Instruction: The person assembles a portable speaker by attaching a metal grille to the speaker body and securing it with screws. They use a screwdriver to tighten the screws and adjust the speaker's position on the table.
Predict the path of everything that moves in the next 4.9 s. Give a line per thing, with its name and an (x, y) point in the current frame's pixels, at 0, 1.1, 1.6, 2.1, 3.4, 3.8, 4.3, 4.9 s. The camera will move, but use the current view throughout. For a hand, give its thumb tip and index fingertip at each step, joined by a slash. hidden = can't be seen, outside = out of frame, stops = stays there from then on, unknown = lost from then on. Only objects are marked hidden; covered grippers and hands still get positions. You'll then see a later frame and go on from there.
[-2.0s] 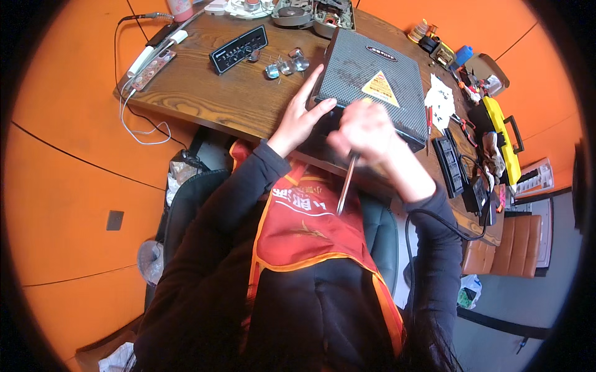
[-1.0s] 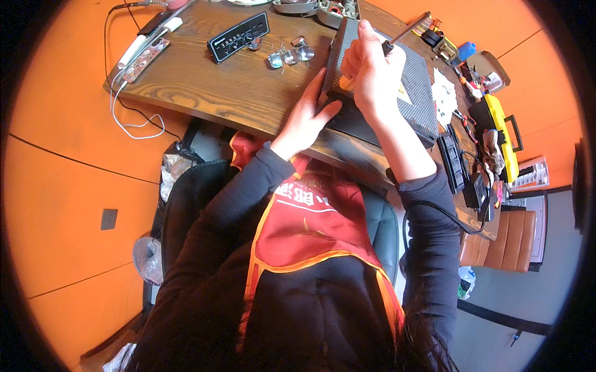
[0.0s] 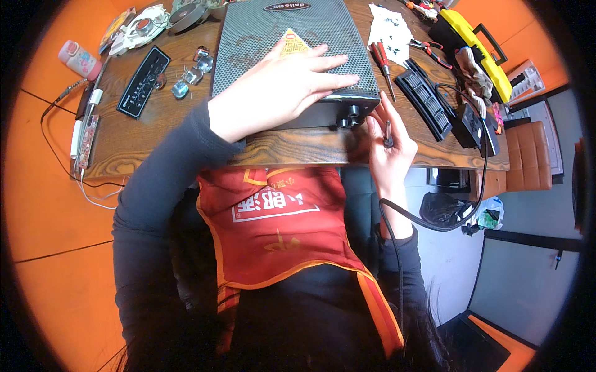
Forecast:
perforated metal speaker grille: (291, 48) (297, 38) (297, 42) (296, 40) (286, 40) (288, 57) (281, 43) (282, 45)
yellow-handled screwdriver: (388, 141) (412, 110) (382, 94) (389, 94) stops
red-handled screwdriver: (383, 63) (383, 63) (383, 63) (369, 49) (403, 28) hidden hidden hidden
left hand: (322, 89)/(349, 75) (325, 139)/(362, 103) (322, 136)/(358, 105) (317, 132)/(354, 106) (320, 95)/(343, 46) (241, 50)/(226, 26) (248, 51)/(234, 21) (247, 146)/(220, 67)
right hand: (369, 120)/(383, 93) (414, 108)/(413, 104) (384, 111)/(384, 92) (369, 55)/(373, 43) (378, 21)/(381, 7) (353, 13)/(345, 18) (356, 19)/(353, 16) (363, 23)/(357, 14)

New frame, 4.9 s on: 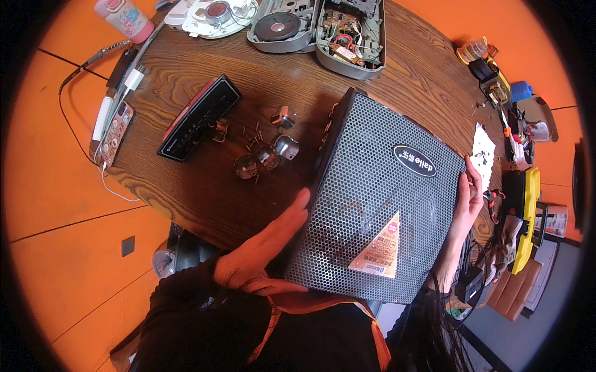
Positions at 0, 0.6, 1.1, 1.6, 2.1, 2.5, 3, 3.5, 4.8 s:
perforated metal speaker grille: (384, 200) (375, 201) (378, 206) (383, 209) (385, 205) (387, 204) (384, 219) (387, 242) (391, 237)
red-handled screwdriver: hidden (467, 185) (465, 199) (461, 192) (466, 201) (466, 195) (490, 240) (447, 214) (435, 266)
left hand: (303, 289)/(310, 206) (266, 269)/(291, 225) (288, 263)/(303, 206) (283, 265)/(293, 205) (282, 286)/(299, 231) (296, 279)/(306, 236) (289, 251)/(315, 233) (344, 264)/(371, 255) (335, 259)/(364, 246)
right hand: (463, 174)/(465, 157) (453, 170)/(457, 156) (451, 178)/(454, 165) (449, 178)/(465, 151) (446, 185)/(457, 158) (449, 179)/(461, 157) (527, 221)/(518, 213) (437, 212)/(449, 210) (433, 252)/(437, 246)

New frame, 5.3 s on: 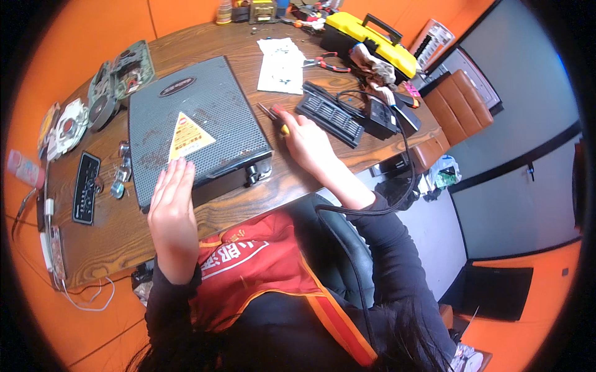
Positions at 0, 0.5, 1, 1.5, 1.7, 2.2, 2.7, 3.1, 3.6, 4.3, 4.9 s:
perforated metal speaker grille: (189, 126) (180, 136) (181, 138) (173, 142) (162, 149) (149, 149) (142, 147) (138, 147) (144, 146) (150, 149) (162, 144)
yellow-handled screwdriver: (283, 128) (318, 116) (248, 130) (236, 136) (253, 111) (138, 177) (128, 194) (125, 181) (118, 167) (138, 155) (184, 170)
left hand: (182, 190)/(187, 162) (192, 190)/(191, 163) (200, 186)/(196, 162) (197, 203)/(197, 171) (147, 219)/(122, 196) (171, 191)/(143, 164) (172, 195)/(150, 172) (172, 194)/(155, 185) (167, 186)/(156, 183) (162, 186)/(149, 174) (165, 186)/(142, 159)
right hand: (290, 135)/(284, 115) (347, 64)/(347, 101) (292, 38)/(297, 99) (260, 65)/(275, 106) (287, 42)/(294, 90) (141, 85)/(177, 136) (135, 123)/(173, 159) (132, 115)/(169, 150) (117, 82)/(150, 134) (140, 89)/(172, 122) (225, 160)/(196, 160)

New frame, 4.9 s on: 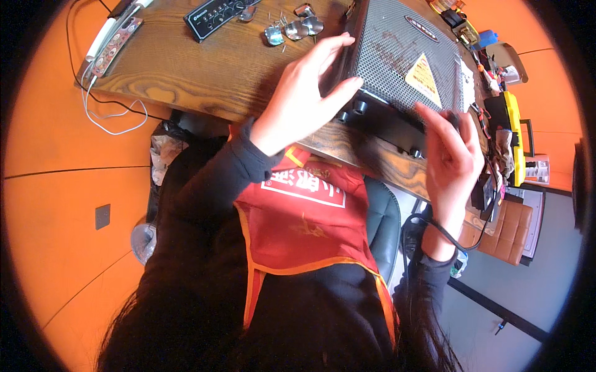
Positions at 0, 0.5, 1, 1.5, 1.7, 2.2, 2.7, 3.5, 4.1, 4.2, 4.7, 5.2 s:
perforated metal speaker grille: (410, 63) (402, 57) (416, 44) (411, 59) (409, 65) (410, 60) (409, 65) (413, 59) (414, 83) (412, 88) (481, 138) (491, 168)
yellow-handled screwdriver: (453, 121) (408, 106) (389, 106) (483, 104) (470, 99) (466, 102) (466, 107) (467, 102) (483, 141) (474, 151) (503, 223) (480, 240)
left hand: (350, 85)/(352, 42) (354, 105)/(346, 50) (315, 77)/(332, 40) (372, 101)/(389, 53) (355, 143)/(396, 89) (348, 142)/(378, 87) (336, 157)/(364, 109) (355, 151)/(380, 106) (364, 167)/(386, 138) (367, 192)/(396, 167) (409, 117)/(425, 94) (412, 48)/(423, 48)
right hand: (431, 129)/(421, 107) (381, 114)/(376, 97) (377, 122)/(369, 99) (461, 103)/(467, 86) (450, 104)/(455, 85) (445, 104)/(451, 86) (447, 112)/(450, 91) (448, 106)/(452, 87) (475, 140)/(467, 127) (461, 148)/(458, 128) (519, 194)/(530, 181) (507, 223)/(515, 218)

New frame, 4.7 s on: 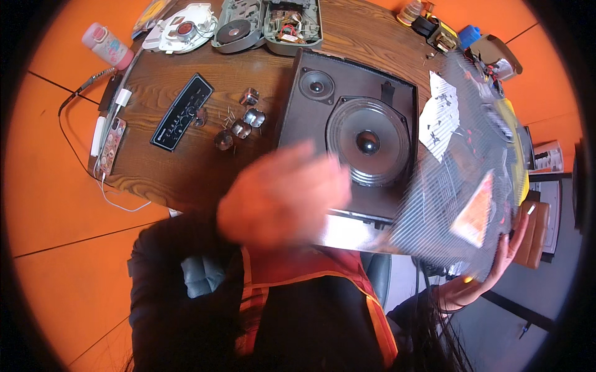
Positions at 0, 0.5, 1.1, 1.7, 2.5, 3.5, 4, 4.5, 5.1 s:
perforated metal speaker grille: (464, 172) (481, 197) (461, 189) (470, 185) (338, 90) (352, 134) (358, 139) (352, 138) (353, 141)
yellow-handled screwdriver: (484, 265) (466, 278) (459, 268) (461, 266) (472, 168) (428, 230) (436, 245) (420, 240) (424, 234)
left hand: (328, 219)/(343, 195) (365, 100)/(380, 94) (363, 108)/(379, 100) (381, 87)/(397, 65) (258, 68)/(283, 56) (316, 207)/(336, 196) (291, 218)/(300, 184) (280, 209)/(286, 189) (275, 197)/(285, 180)
right hand: (504, 234)/(522, 212) (495, 259)/(509, 249) (486, 243)/(498, 233) (489, 244)/(501, 231) (477, 135)/(470, 125) (405, 224)/(418, 202) (412, 233)/(425, 222) (393, 229)/(408, 213) (400, 218)/(407, 204)

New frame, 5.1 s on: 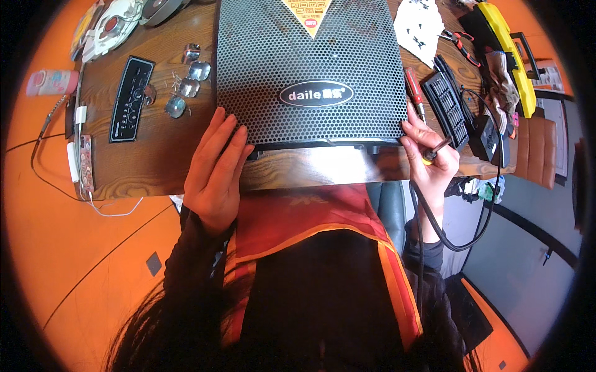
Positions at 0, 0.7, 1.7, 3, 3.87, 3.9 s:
yellow-handled screwdriver: (431, 154) (443, 152) (406, 1) (399, 12) (400, 2) (400, 2)
left hand: (242, 147)/(241, 125) (250, 150)/(236, 114) (252, 158)/(248, 119) (244, 185)/(230, 151) (246, 223)/(239, 190) (247, 224)/(238, 190)
right hand: (398, 138)/(402, 120) (416, 134)/(419, 116) outside outside (387, 4)/outside (387, 4)/outside

